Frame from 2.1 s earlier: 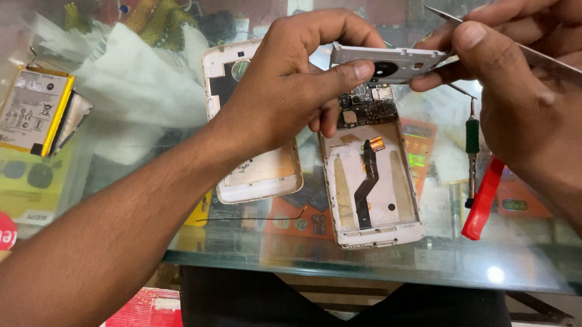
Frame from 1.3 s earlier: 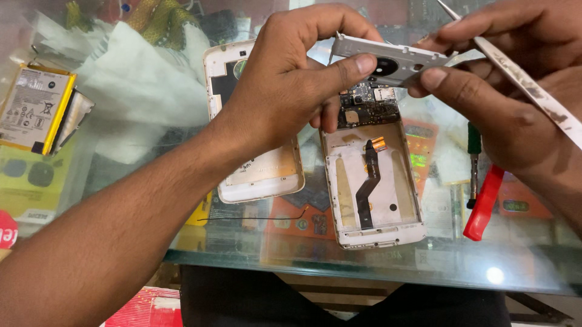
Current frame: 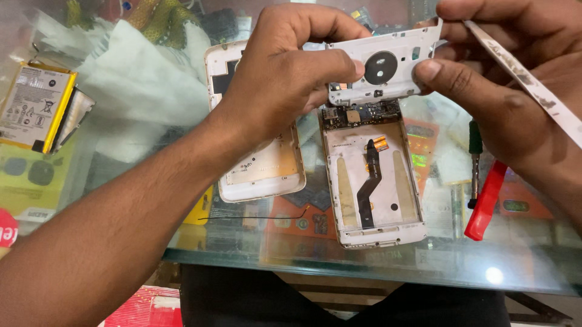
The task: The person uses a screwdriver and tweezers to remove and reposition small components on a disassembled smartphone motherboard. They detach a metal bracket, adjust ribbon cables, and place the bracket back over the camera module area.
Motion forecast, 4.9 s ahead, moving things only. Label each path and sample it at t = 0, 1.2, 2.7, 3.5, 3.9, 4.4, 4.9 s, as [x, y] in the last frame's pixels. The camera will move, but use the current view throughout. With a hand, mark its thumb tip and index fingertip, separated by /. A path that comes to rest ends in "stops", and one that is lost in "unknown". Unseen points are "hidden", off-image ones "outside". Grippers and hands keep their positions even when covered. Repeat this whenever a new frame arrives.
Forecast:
white camera cover bracket with round black lens: [382, 66] [372, 60] [381, 40] outside outside outside outside
metal tweezers: [526, 80] [487, 89] [512, 75] [472, 111] [467, 111] stops
left hand: [357, 67]/[370, 55] [352, 56]/[355, 31] [375, 73]/[368, 17] outside [343, 2]/outside [349, 4]/outside [341, 0]/outside
right hand: [423, 62]/[442, 10] [396, 100]/[414, 7] [418, 68]/[430, 9] [425, 105]/[417, 95] [420, 103]/[420, 97] [419, 107]/[418, 101] [420, 110]/[415, 104]

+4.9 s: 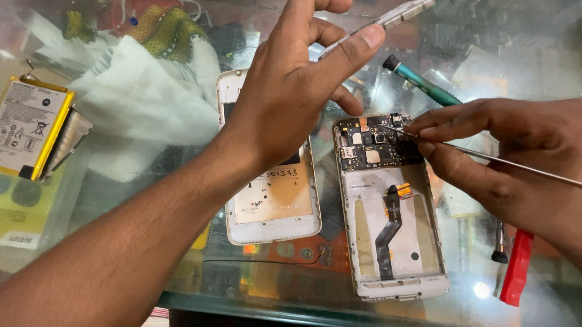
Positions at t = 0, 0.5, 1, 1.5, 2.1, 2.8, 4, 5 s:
white camera cover bracket with round black lens: [378, 24] [391, 46] [389, 51] [389, 53] [388, 55] [401, 59] [417, 78] [414, 94]
metal tweezers: [486, 156] [487, 155] [485, 156] [486, 152] [486, 154] [574, 88] outside [563, 114]
left hand: [371, 39]/outside [386, 62]/outside [388, 65]/[361, 1] [388, 67]/[362, 4] [390, 68]/[362, 4] [391, 94]/[367, 15] [389, 93]/[411, 22] [381, 90]/[390, 46]
right hand: [436, 145]/[430, 139] [434, 141]/[435, 137] [428, 145]/[424, 138] [433, 143]/[429, 137] [437, 145]/[431, 141] [540, 64]/[519, 83] [479, 89]/[521, 77] [455, 113]/[510, 95]

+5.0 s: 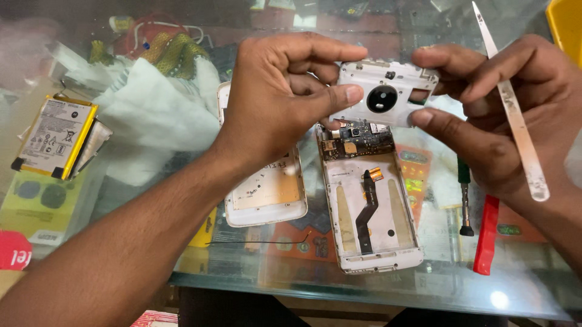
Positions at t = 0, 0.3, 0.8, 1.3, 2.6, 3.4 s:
white camera cover bracket with round black lens: [385, 94] [379, 90] [373, 95] [362, 110] [357, 132] [358, 134]
metal tweezers: [509, 102] [489, 104] [490, 102] [473, 108] [451, 128] [449, 133]
left hand: [356, 91]/[360, 54] [344, 61]/[349, 58] [342, 100]/[342, 60] [340, 139]/[357, 79] [341, 169]/[350, 113] [345, 148]/[359, 124]
right hand: [422, 108]/[464, 88] [411, 132]/[454, 96] [412, 124]/[451, 100] [403, 133]/[435, 108] [394, 157]/[428, 120] [394, 159]/[426, 128]

